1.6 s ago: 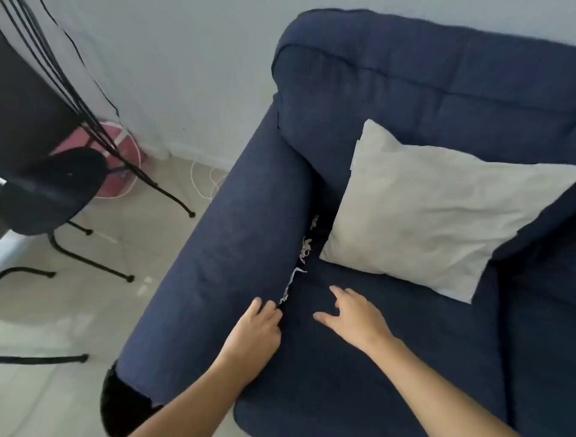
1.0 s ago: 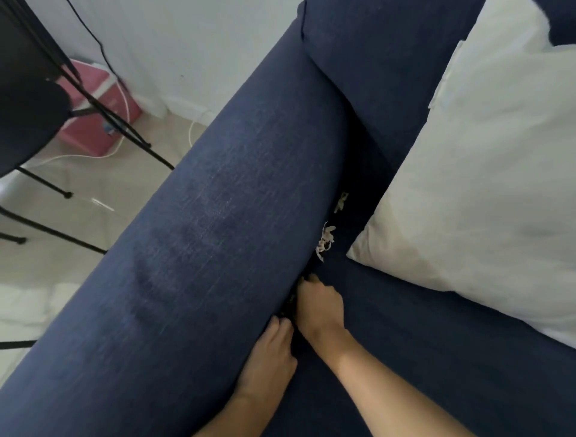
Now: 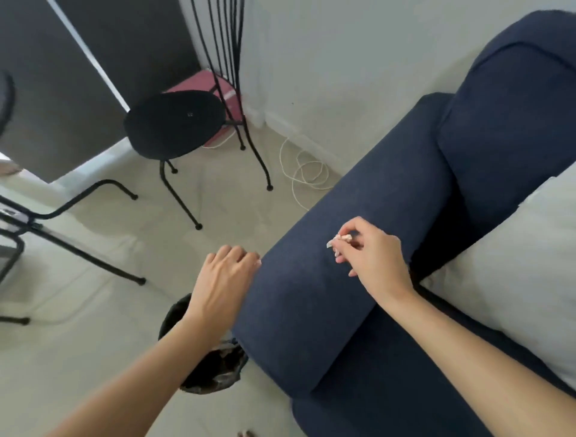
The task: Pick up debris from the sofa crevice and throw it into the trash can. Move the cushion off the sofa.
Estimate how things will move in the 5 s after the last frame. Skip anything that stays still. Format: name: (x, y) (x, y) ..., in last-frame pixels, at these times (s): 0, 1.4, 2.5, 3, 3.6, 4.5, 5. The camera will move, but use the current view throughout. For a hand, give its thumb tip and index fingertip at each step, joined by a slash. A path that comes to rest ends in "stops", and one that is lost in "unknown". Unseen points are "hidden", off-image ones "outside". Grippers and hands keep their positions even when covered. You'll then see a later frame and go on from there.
white square cushion: (527, 275) (527, 275) (501, 275) (484, 380) outside (437, 408) (437, 408)
left hand: (253, 268)/(251, 268) (200, 278)/(181, 238) outside/(522, 226) outside/(505, 309) (480, 421)/(418, 371) (404, 277)/(416, 256) (406, 277)/(406, 266)
right hand: (337, 241)/(339, 242) (206, 260)/(230, 219) outside outside outside (422, 249)/(427, 244) (422, 245)/(419, 252)

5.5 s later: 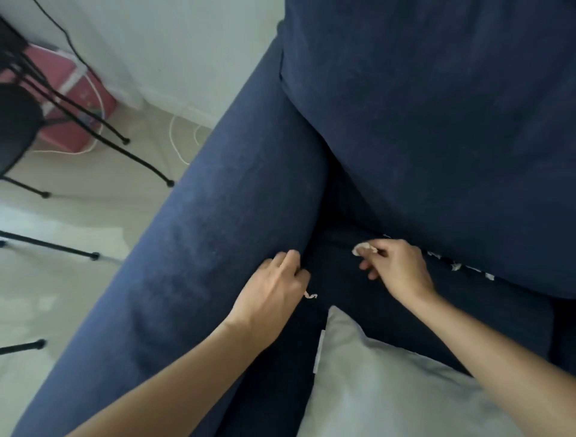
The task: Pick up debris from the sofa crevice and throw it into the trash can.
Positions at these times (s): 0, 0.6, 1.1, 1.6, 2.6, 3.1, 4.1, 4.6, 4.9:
tangled white paper shreds: (310, 295) outside outside hidden hidden hidden hidden hidden hidden
crumpled white paper scrap: (363, 249) (1, 372) outside hidden hidden hidden hidden hidden hidden
small white paper scrap: (399, 243) (399, 243) (399, 243) (399, 243) (399, 243) (399, 243) (399, 244) (275, 224) outside
small white paper scrap: (434, 255) (434, 255) (434, 255) (434, 255) (434, 255) (434, 255) (433, 258) (320, 217) (66, 277)
left hand: (279, 299)/(296, 289) outside outside outside (284, 324)/(245, 230) (430, 273)/(387, 237) (399, 241)/(398, 249) (269, 220)/(278, 225) outside/(4, 325)
right hand: (363, 246)/(355, 253) outside/(9, 379) outside outside (297, 285)/(338, 223) (442, 273)/(464, 271) (432, 252)/(423, 258) (318, 213)/(313, 218) (54, 273)/(71, 280)

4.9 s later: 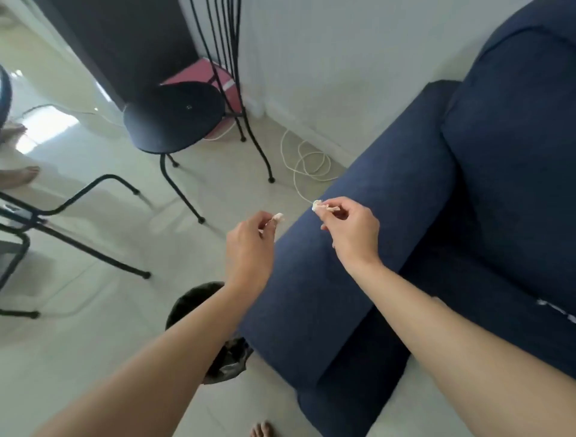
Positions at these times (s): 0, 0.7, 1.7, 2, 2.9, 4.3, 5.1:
small white paper scrap: (275, 218) (155, 337) hidden hidden hidden hidden hidden
small white paper scrap: (321, 207) (182, 311) hidden hidden hidden hidden hidden
twisted white paper strip: (557, 309) (557, 309) (557, 309) (557, 309) hidden (376, 215) (164, 312)
left hand: (272, 218)/(279, 224) (149, 356)/(154, 332) (269, 257)/(237, 230) (402, 244)/(362, 204) (512, 293)/(481, 265) (286, 234)/(259, 196) (83, 363)/(60, 331)
right hand: (318, 203)/(319, 210) (179, 309)/(186, 308) (294, 241)/(330, 202) (428, 246)/(472, 223) (535, 291)/(575, 314) (368, 217)/(373, 219) (154, 313)/(169, 301)

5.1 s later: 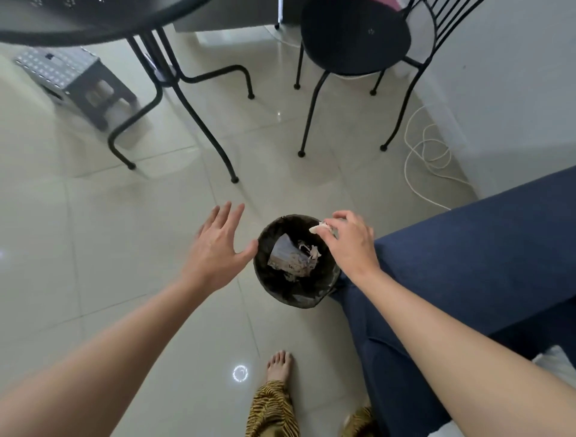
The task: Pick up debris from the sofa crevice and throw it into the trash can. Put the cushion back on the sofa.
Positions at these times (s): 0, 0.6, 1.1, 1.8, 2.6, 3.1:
white square cushion: (551, 365) (551, 365) (551, 365) outside outside outside
left hand: (256, 237)/(240, 199) (296, 241)/(270, 199) (534, 295)/(505, 225) outside/(517, 365) outside outside
right hand: (316, 226)/(322, 220) (330, 226)/(350, 193) (572, 295)/outside outside outside outside

